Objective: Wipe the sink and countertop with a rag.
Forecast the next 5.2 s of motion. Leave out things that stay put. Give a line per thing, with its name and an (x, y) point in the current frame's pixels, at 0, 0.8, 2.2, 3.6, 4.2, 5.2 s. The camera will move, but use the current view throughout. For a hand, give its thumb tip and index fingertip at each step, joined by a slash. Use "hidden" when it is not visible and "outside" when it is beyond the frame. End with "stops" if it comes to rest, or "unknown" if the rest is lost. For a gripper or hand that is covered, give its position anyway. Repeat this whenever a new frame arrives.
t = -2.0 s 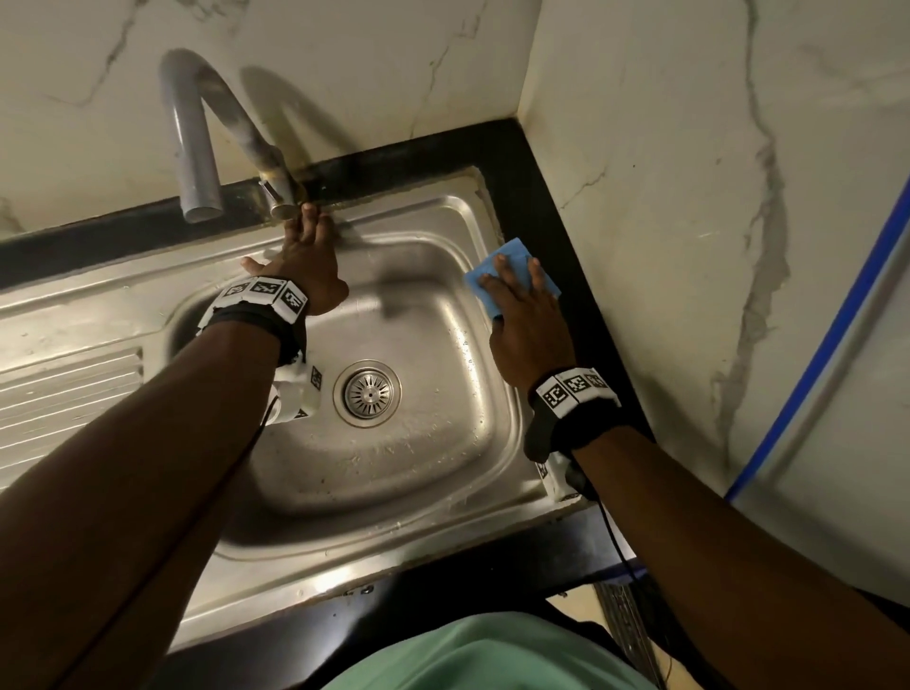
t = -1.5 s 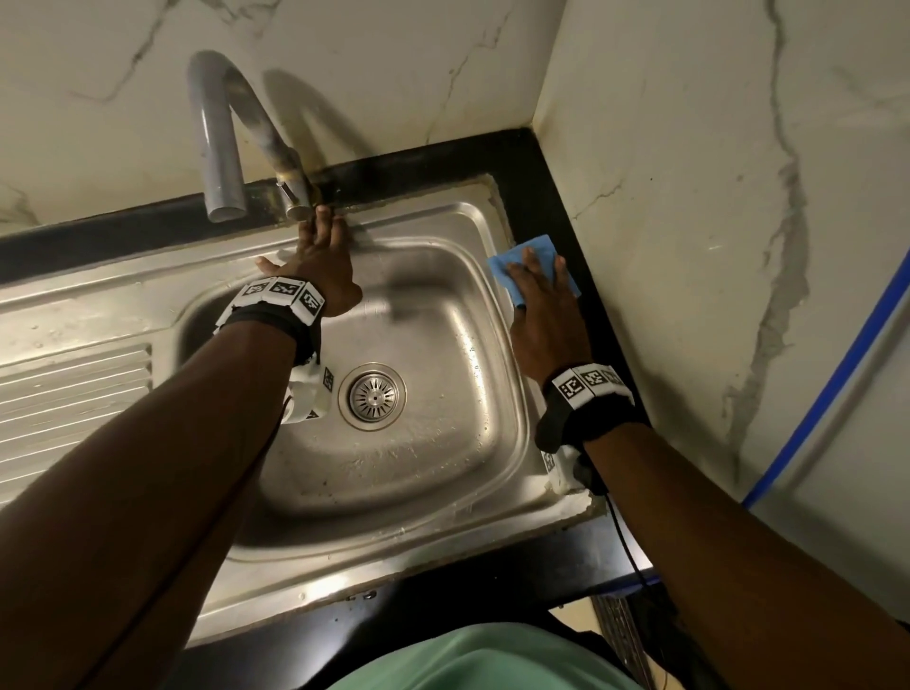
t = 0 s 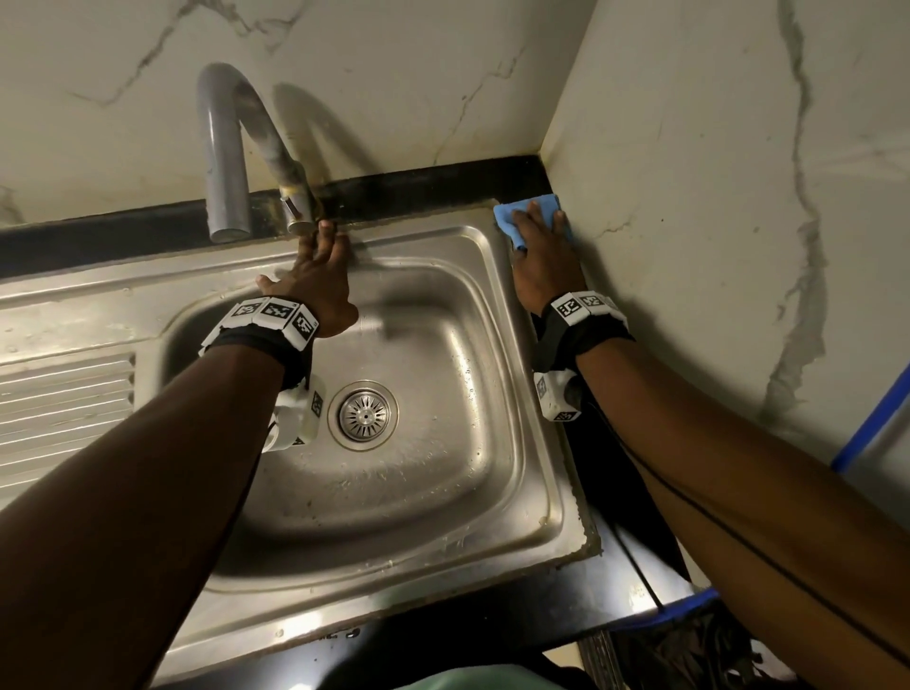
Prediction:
blue cleaning rag: (530, 219) (456, 179) (506, 252) (499, 309) (484, 272) (377, 259)
left hand: (349, 317)/(345, 236) (345, 315)/(344, 236) (343, 314)/(343, 237) (344, 312)/(339, 238) (345, 312)/(342, 238) (372, 306)/(342, 240)
right hand: (522, 249)/(515, 214) (441, 213)/(428, 175) (490, 308)/(487, 256) (486, 360)/(480, 310) (469, 313)/(464, 268) (362, 312)/(324, 267)

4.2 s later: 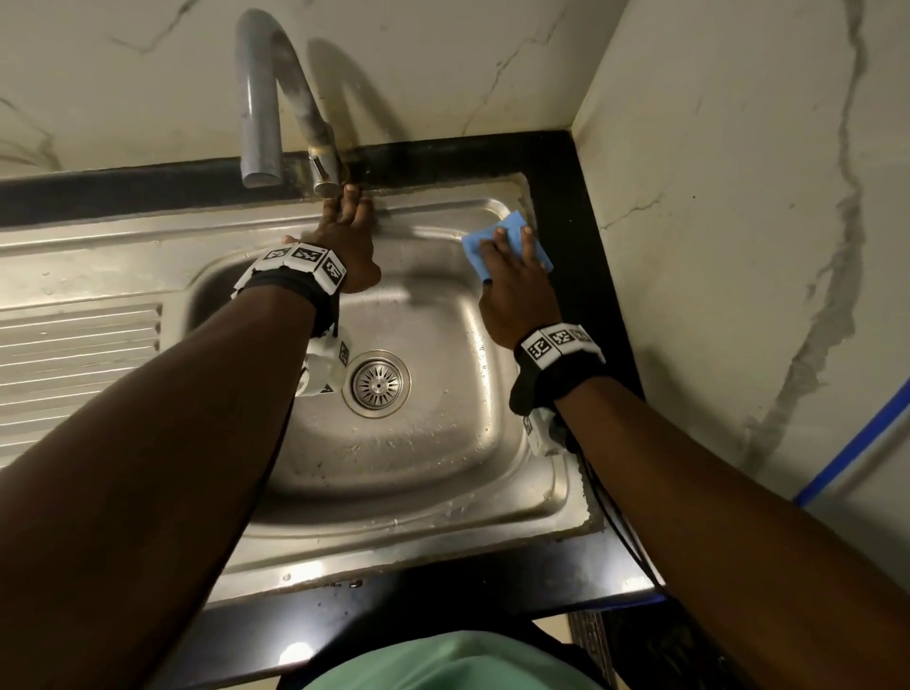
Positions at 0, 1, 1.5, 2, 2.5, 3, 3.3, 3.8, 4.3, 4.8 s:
blue cleaning rag: (506, 246) (401, 227) (446, 242) (489, 234) (460, 213) (394, 197) (415, 202) (509, 198) (447, 195) (396, 177)
left hand: (366, 278)/(367, 204) (392, 274)/(367, 206) (367, 279)/(365, 204) stops
right hand: (489, 287)/(486, 241) (383, 279)/(348, 231) (450, 279)/(419, 256) (483, 262)/(472, 244) (460, 233)/(461, 207) (394, 239)/(384, 191) (428, 242)/(406, 197) (505, 241)/(496, 197) (442, 238)/(434, 190) (379, 216)/(365, 171)

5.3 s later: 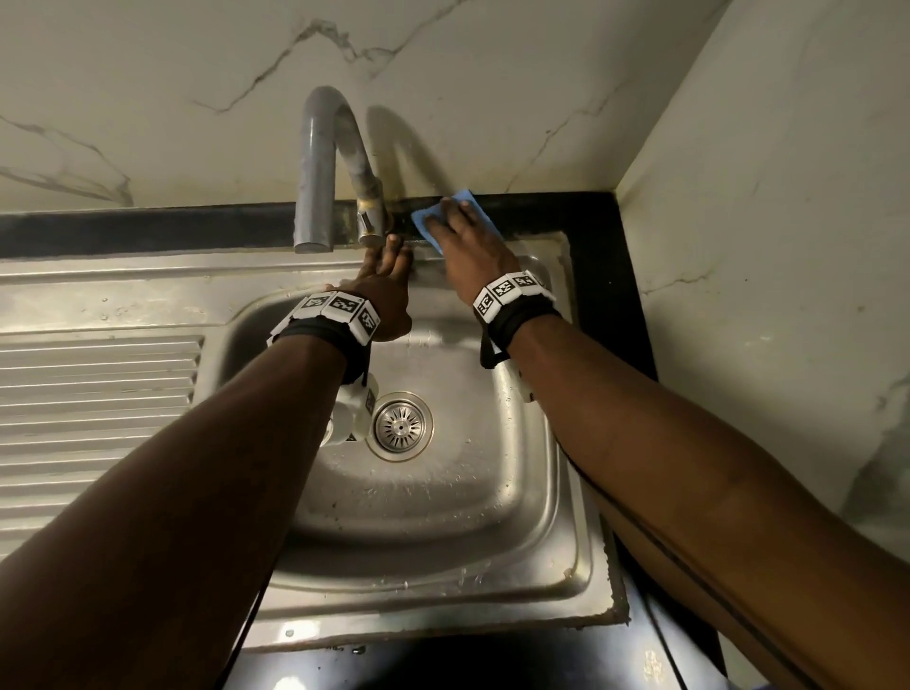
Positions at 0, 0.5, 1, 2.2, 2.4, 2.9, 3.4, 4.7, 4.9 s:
blue cleaning rag: (454, 222) (555, 219) (448, 218) (405, 247) (400, 252) (342, 278) (246, 296) (346, 289) (390, 286)
left hand: (397, 325)/(402, 252) (393, 323)/(404, 252) (396, 324)/(403, 251) (381, 324)/(400, 257) (337, 323)/(364, 257) (205, 358)/(186, 302) (193, 387)/(165, 332) (207, 397)/(180, 347) (210, 393)/(184, 347)
right hand: (454, 254)/(431, 212) (548, 241)/(542, 205) (428, 242)/(428, 216) (401, 261)/(400, 255) (398, 274)/(395, 252) (330, 318)/(335, 275) (235, 332)/(228, 290) (361, 319)/(322, 285) (401, 314)/(367, 283)

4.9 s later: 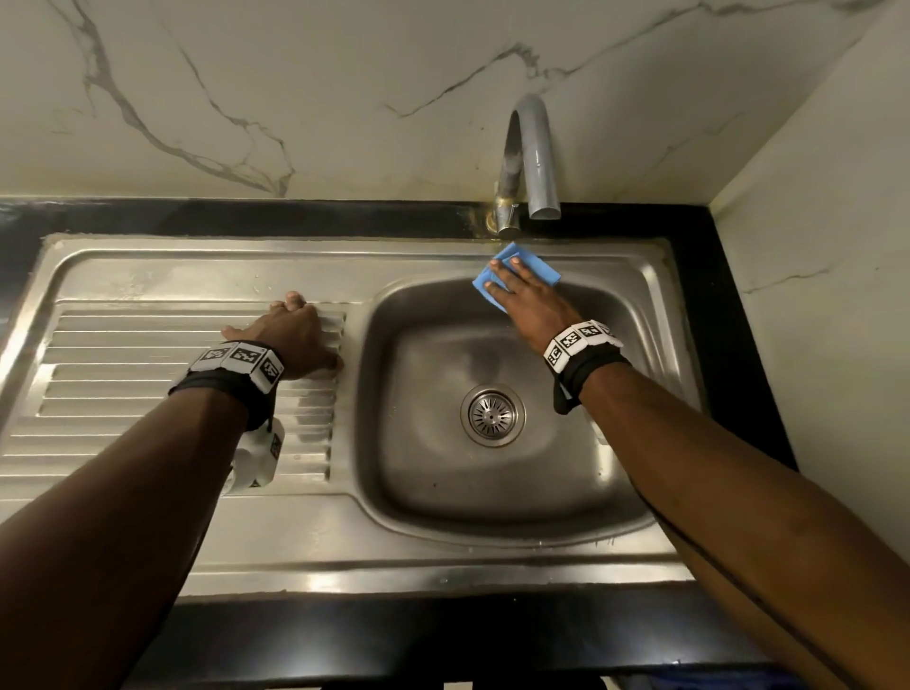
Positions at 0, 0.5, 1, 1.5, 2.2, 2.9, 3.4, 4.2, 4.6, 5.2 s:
blue cleaning rag: (515, 276) (581, 276) (448, 270) (328, 268) (378, 257) (419, 253) (467, 240) (407, 216) (317, 222) (377, 211)
left hand: (351, 363)/(314, 324) (347, 364)/(312, 325) (342, 366)/(314, 320) (343, 352)/(316, 300) stops
right hand: (523, 302)/(491, 273) (575, 312)/(566, 272) (420, 301)/(427, 260) (322, 296)/(310, 265) (410, 286)/(366, 273) (447, 282)/(402, 258) (484, 277)/(472, 232) (389, 237)/(387, 217) (317, 246)/(301, 217) (383, 228)/(367, 217)

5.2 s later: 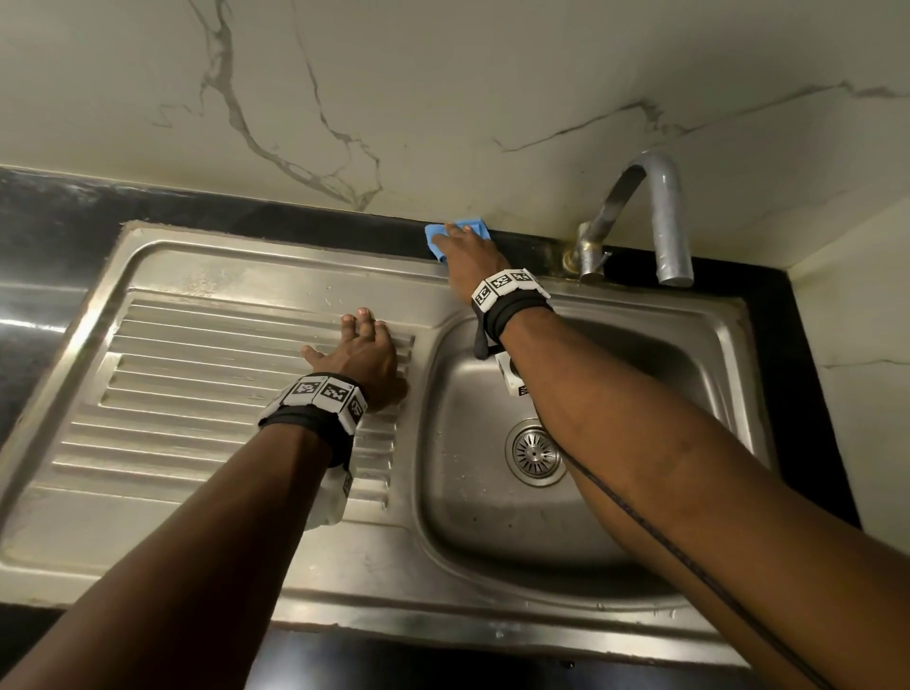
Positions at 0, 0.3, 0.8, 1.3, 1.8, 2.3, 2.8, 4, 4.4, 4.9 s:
blue cleaning rag: (456, 238) (506, 243) (537, 262) (531, 264) (464, 288) (466, 304) (478, 307) (395, 353) (387, 341) (391, 408)
left hand: (404, 384)/(379, 322) (405, 384)/(380, 322) (405, 385)/(379, 323) (405, 385)/(380, 323) (406, 386)/(379, 323) (405, 386)/(377, 324) (405, 387)/(378, 323) (370, 396)/(323, 346) (345, 441)/(303, 392) (324, 572)/(271, 526)
right hand: (462, 256)/(445, 241) (506, 263)/(492, 246) (528, 289)/(522, 260) (522, 292)/(515, 260) (451, 317)/(444, 276) (469, 335)/(447, 299) (466, 340)/(455, 302) (394, 396)/(367, 352) (387, 378)/(360, 337) (401, 446)/(365, 408)

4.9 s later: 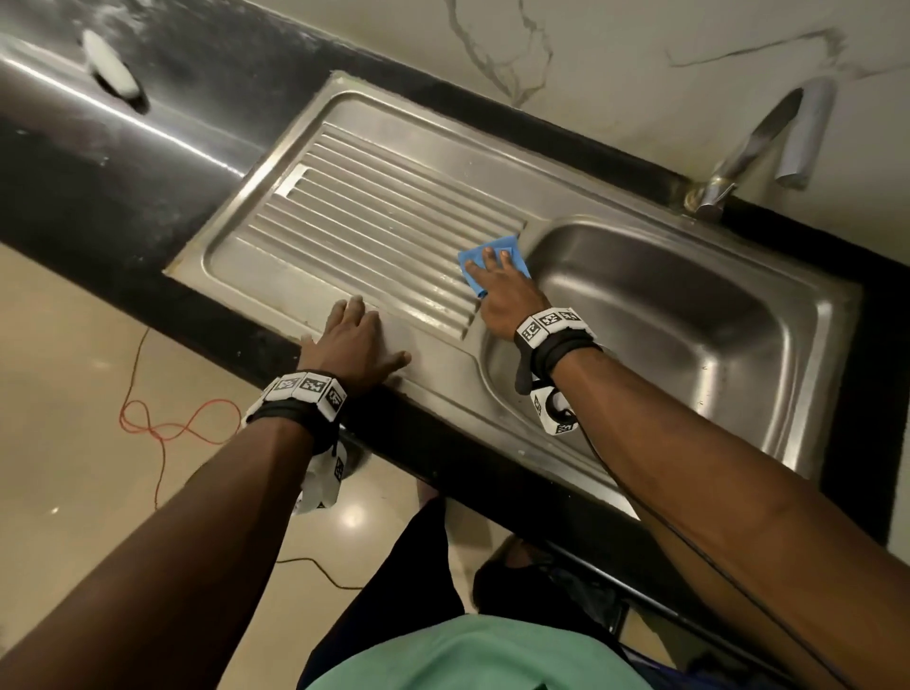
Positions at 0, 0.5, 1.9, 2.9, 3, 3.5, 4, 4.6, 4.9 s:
blue cleaning rag: (493, 265) (490, 275) (459, 257) (444, 303) (438, 300) (432, 302) (473, 294) (478, 244) (479, 240)
left hand: (409, 356)/(379, 317) (393, 408)/(362, 342) (392, 409)/(355, 338) stops
right hand: (491, 297)/(473, 260) (488, 305)/(471, 266) (455, 294)/(433, 255) (444, 341)/(416, 303) (439, 338)/(411, 300) (437, 336)/(404, 302) (480, 327)/(455, 291) (495, 270)/(464, 244) (490, 264)/(467, 236)

